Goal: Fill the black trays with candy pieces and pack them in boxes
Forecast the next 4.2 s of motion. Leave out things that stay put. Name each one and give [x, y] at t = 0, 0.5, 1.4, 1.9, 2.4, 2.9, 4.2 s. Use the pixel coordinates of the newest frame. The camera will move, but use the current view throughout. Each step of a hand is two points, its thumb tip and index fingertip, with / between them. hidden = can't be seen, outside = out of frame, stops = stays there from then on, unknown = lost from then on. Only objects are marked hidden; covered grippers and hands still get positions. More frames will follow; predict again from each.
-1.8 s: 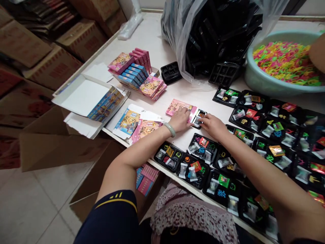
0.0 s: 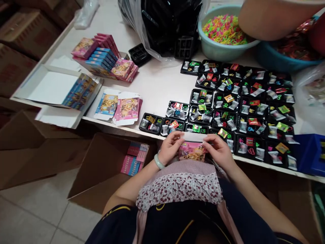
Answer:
pink cartoon candy box: [192, 149] [193, 152] [201, 130] [206, 130] [208, 111] [123, 73] [119, 65]
pink cartoon candy box: [127, 108] [127, 108] [127, 108] [127, 108] [127, 108] [127, 108] [141, 112]
left hand: [183, 139]/[184, 138] [188, 145]/[188, 145] [197, 125]/[196, 116] [204, 125]/[206, 118] [205, 120]/[218, 109] [118, 59]/[117, 57] [137, 103]/[138, 100]
right hand: [205, 143]/[203, 140] [203, 147]/[202, 147] outside [321, 165]/[320, 172] [211, 111]/[206, 101] [194, 112]/[192, 108] [170, 115]/[166, 105]

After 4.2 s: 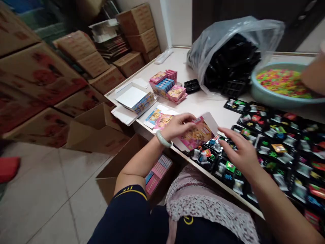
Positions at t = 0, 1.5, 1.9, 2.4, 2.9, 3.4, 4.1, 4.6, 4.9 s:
pink cartoon candy box: [196, 133] [244, 189] [246, 192] [241, 194] [269, 193] [267, 192] [296, 183] [255, 148] [215, 116]
left hand: [194, 124]/[194, 122] [241, 172]/[241, 172] [252, 180]/[246, 178] [242, 188]/[244, 186] [265, 178]/[264, 175] [263, 177]/[264, 174] [288, 186]/[318, 177] [258, 140]/[262, 137] [205, 112]/[209, 111]
right hand: [220, 143]/[217, 134] [267, 191]/[263, 190] [263, 190]/[261, 188] [264, 205]/[260, 200] outside outside outside/[319, 196] [265, 155]/[265, 148] [227, 138]/[225, 127]

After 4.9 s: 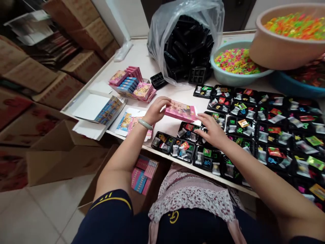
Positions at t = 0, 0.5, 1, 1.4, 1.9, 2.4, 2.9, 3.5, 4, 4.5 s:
pink cartoon candy box: [180, 111] [172, 111] [169, 111] [170, 114] [170, 114] [171, 113] [171, 113] [172, 113] [177, 116] [205, 149]
black tray filled with candy: [188, 131] [187, 130] [186, 128] [182, 125] [181, 122] [182, 121] [182, 122] [187, 122] [189, 123] [209, 135]
left hand: [170, 109]/[173, 107] [176, 116]/[176, 112] [178, 117]/[179, 117] [172, 119]/[170, 120] [175, 120]/[174, 119] [176, 118]/[174, 117] [178, 118]/[176, 118] [180, 121]/[179, 120] [184, 123]/[182, 122] [200, 148]/[202, 132]
right hand: [195, 130]/[191, 120] [186, 137]/[182, 130] [185, 136]/[181, 128] [184, 133]/[178, 126] [181, 129]/[178, 122] [180, 127]/[178, 121] [179, 129]/[178, 123] [186, 128]/[183, 127] [185, 125]/[185, 126] [212, 140]/[212, 127]

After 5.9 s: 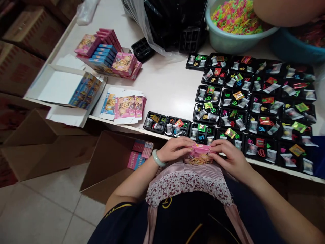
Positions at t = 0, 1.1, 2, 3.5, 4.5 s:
pink cartoon candy box: [199, 154] [221, 129] [215, 113] [120, 57] [120, 57]
blue cartoon candy box: [109, 104] [109, 104] [109, 104] [109, 109] [194, 99]
left hand: [193, 151]/[196, 150] [221, 122]/[220, 113] [220, 118]/[226, 114] [111, 109]/[105, 108] [186, 109]/[191, 96]
right hand: [210, 154]/[208, 152] outside [220, 113]/[220, 99] unknown

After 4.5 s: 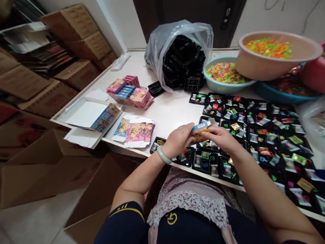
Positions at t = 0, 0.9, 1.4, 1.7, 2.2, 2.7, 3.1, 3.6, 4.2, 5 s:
blue cartoon candy box: [200, 130] [214, 174] [214, 174] [212, 176] [222, 152] [232, 152] [247, 155] [246, 138] [188, 119] [194, 107]
left hand: [193, 137]/[197, 127] [205, 168]/[204, 162] [209, 164]/[208, 163] [206, 173]/[206, 170] [209, 144]/[207, 138] [218, 145]/[218, 138] [228, 149]/[226, 143] [226, 146]/[240, 142] [173, 118]/[177, 115] [203, 116]/[194, 108]
right hand: [200, 134]/[197, 135] [224, 175]/[222, 169] [221, 168]/[222, 167] [221, 175]/[219, 174] outside outside outside [233, 143]/[230, 132] [220, 132]/[217, 131] [208, 125]/[206, 125]

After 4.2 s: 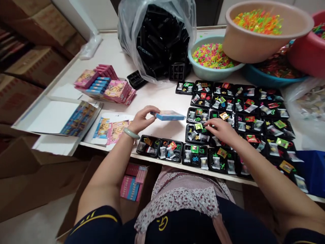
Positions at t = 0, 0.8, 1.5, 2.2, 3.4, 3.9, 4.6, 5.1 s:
blue cartoon candy box: [170, 116] [181, 102] [161, 112] [155, 112] [157, 112] [158, 111] [173, 115] [196, 172]
black tray filled with candy: [198, 115] [194, 116] [186, 112] [183, 113] [171, 115] [173, 116] [174, 115] hidden
left hand: [155, 116]/[159, 112] [189, 110]/[180, 101] [157, 120]/[166, 115] [164, 118]/[165, 118] [163, 114]/[161, 116] [167, 114]/[165, 116] [168, 109]/[168, 112] [185, 164]/[184, 151]
right hand: [206, 125]/[204, 125] [194, 118]/[193, 119] [185, 117]/[182, 117] [182, 121]/[179, 112] [173, 123]/[168, 117] [175, 121]/[173, 117] [178, 119]/[174, 109] [210, 169]/[208, 160]

